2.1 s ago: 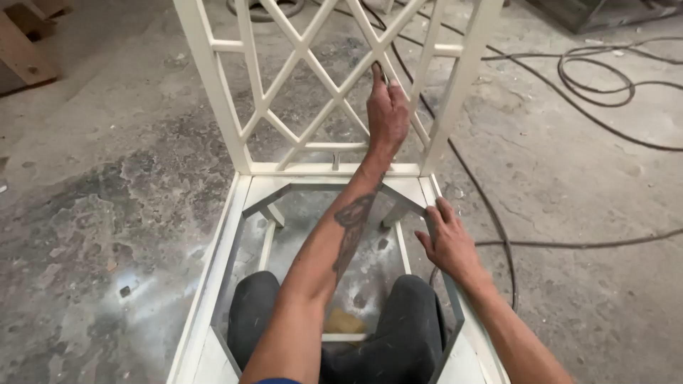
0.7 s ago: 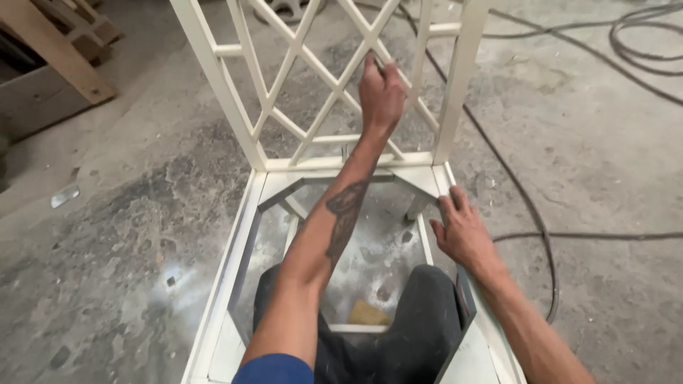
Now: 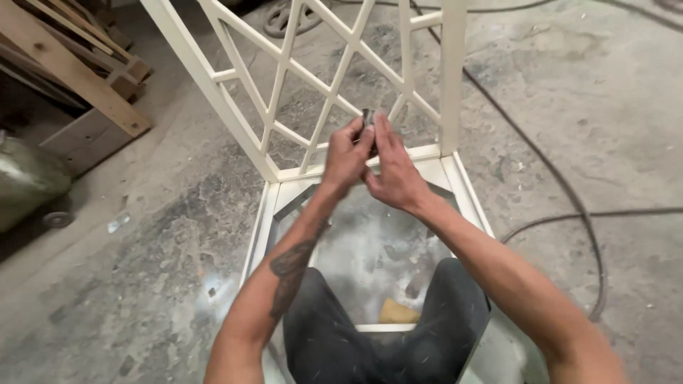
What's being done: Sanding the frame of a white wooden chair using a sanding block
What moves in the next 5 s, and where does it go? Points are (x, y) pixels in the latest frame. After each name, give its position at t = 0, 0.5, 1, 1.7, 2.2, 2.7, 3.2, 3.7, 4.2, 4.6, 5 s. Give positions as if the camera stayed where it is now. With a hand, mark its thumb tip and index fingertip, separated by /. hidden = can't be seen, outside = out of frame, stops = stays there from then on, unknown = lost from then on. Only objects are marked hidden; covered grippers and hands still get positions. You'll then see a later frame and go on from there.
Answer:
dark sanding block: (368, 121) (368, 103) (351, 89) (334, 88) (345, 51) (331, 109) (341, 95) (351, 68) (311, 109) (309, 154) (324, 135)
left hand: (375, 123)/(383, 126) (352, 81)/(337, 77) (255, 5)/outside (273, 20)/outside unknown
right hand: (364, 163)/(370, 116) (374, 105)/(359, 111) (336, 97)/(325, 103) (322, 104)/(351, 81) (326, 87)/(348, 60) (333, 120)/(325, 116) (356, 158)/(349, 163) (356, 155)/(351, 164) (356, 143)/(352, 128) (362, 134)/(364, 104) (315, 139)/(325, 114)

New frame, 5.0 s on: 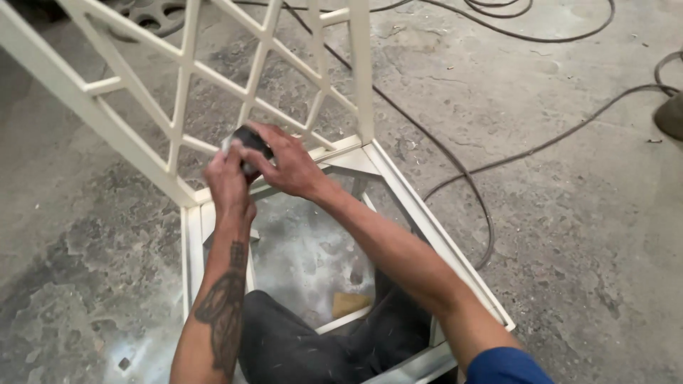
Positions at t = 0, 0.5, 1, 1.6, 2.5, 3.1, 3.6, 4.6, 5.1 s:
dark sanding block: (249, 145) (267, 170) (295, 117) (265, 109) (245, 140) (232, 126) (230, 124) (216, 158) (218, 193)
left hand: (236, 140)/(244, 148) (259, 166)/(260, 178) (262, 194)/(264, 197) (262, 193)/(264, 194) (241, 143)/(222, 118) (237, 173)/(222, 150) (227, 178)/(216, 152) (257, 206)/(258, 209) (216, 191)/(228, 185)
right hand: (243, 151)/(246, 122) (259, 174)/(271, 170) (298, 119)/(284, 104) (269, 119)/(256, 105) (259, 149)/(236, 141) (257, 139)/(232, 122) (241, 135)/(225, 121) (249, 161)/(207, 144) (230, 199)/(216, 194)

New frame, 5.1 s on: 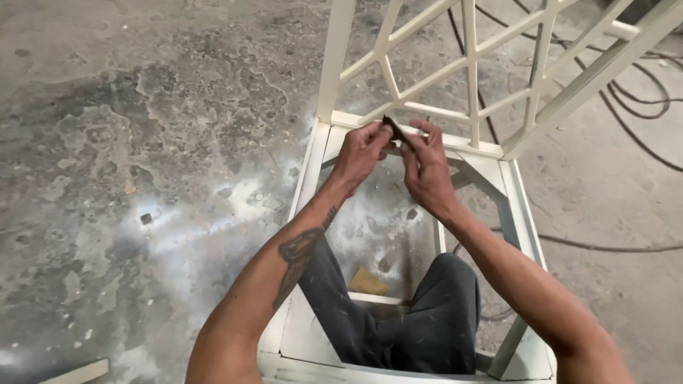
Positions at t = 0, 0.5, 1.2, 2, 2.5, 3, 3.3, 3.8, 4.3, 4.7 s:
dark sanding block: (395, 130) (402, 144) (402, 104) (403, 105) (408, 120) (376, 149) (413, 103) (398, 98) (402, 101) (413, 87)
left hand: (397, 128)/(403, 128) (388, 136)/(391, 125) (369, 137)/(368, 146) (369, 138)/(366, 147) (369, 137)/(370, 146) (372, 125)/(369, 128) (356, 123)/(353, 125) (353, 139)/(363, 132) (356, 142)/(365, 135) (359, 142)/(367, 138)
right hand: (405, 144)/(395, 130) (399, 146)/(403, 146) (402, 110)/(406, 121) (402, 110)/(407, 119) (403, 120)/(414, 124) (371, 150)/(373, 143) (407, 105)/(415, 99) (392, 84)/(395, 85) (397, 87)/(400, 88) (400, 81)/(401, 85)

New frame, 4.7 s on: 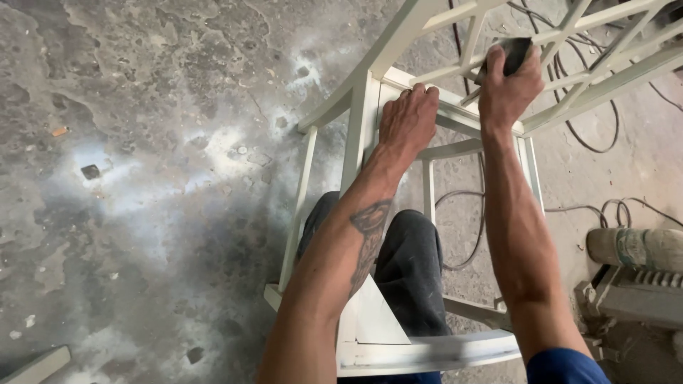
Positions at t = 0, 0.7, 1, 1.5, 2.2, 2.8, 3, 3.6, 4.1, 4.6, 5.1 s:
dark sanding block: (509, 57) (489, 50) (479, 112) (475, 194) (507, 48) (494, 35) (496, 25) (502, 19) (513, 29) (546, 147) (495, 85)
left hand: (420, 109)/(430, 105) (418, 108)/(430, 105) (432, 102)/(433, 98) (476, 86)/(489, 48) (520, 53)/(497, 45) (496, 39)/(494, 39) (493, 36)/(493, 30) (496, 31)/(497, 25) (514, 33)/(514, 32) (518, 166)/(537, 135) (405, 106)/(402, 74)
right hand: (496, 47)/(493, 50) (480, 44)/(480, 49) (462, 122)/(471, 126) (470, 198)/(476, 200) (506, 171)/(503, 173) (512, 171)/(508, 178) (514, 172)/(511, 179) (511, 171)/(511, 181) (510, 170)/(508, 178) (556, 145)/(525, 163) (503, 72)/(477, 83)

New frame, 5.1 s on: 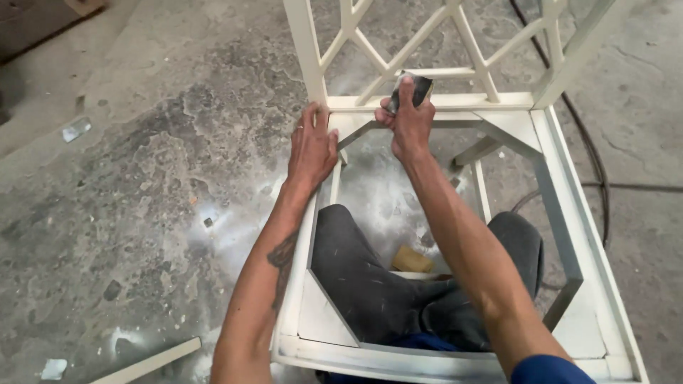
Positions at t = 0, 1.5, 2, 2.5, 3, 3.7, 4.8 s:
dark sanding block: (413, 91) (418, 88) (419, 90) (386, 128) (436, 134) (464, 161) (447, 108)
left hand: (337, 136)/(328, 112) (321, 146)/(330, 123) (322, 143)/(329, 124) (386, 132)/(377, 106) (408, 125)/(408, 108) (439, 94)/(435, 100) (396, 132)/(398, 106)
right hand: (410, 78)/(397, 94) (414, 73)/(406, 86) (418, 71)/(403, 91) (390, 121)/(388, 128) (422, 129)/(427, 139) (456, 155)/(460, 167) (450, 123)/(438, 105)

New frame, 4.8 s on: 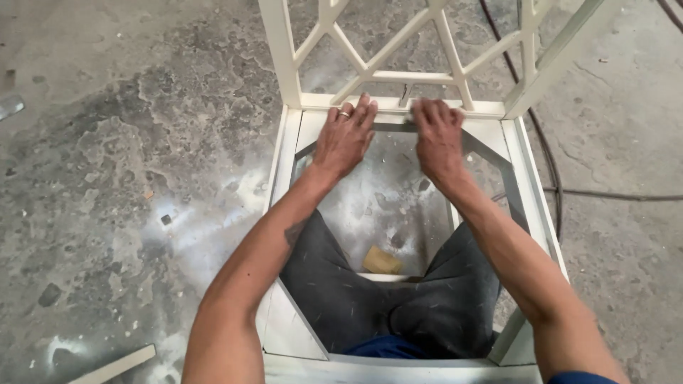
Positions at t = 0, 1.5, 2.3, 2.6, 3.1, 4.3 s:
dark sanding block: (425, 108) (421, 95) (428, 95) (426, 92) (432, 90) (462, 98)
left hand: (371, 131)/(375, 102) (430, 99)/(416, 99) (436, 98)/(416, 99) (439, 92)/(420, 90) (441, 91)/(424, 92) (470, 97)/(458, 99)
right hand: (427, 124)/(415, 104) (463, 166)/(449, 165) (479, 179)/(458, 175) (477, 179)/(459, 174) (479, 178)/(455, 171) (526, 123)/(515, 123)

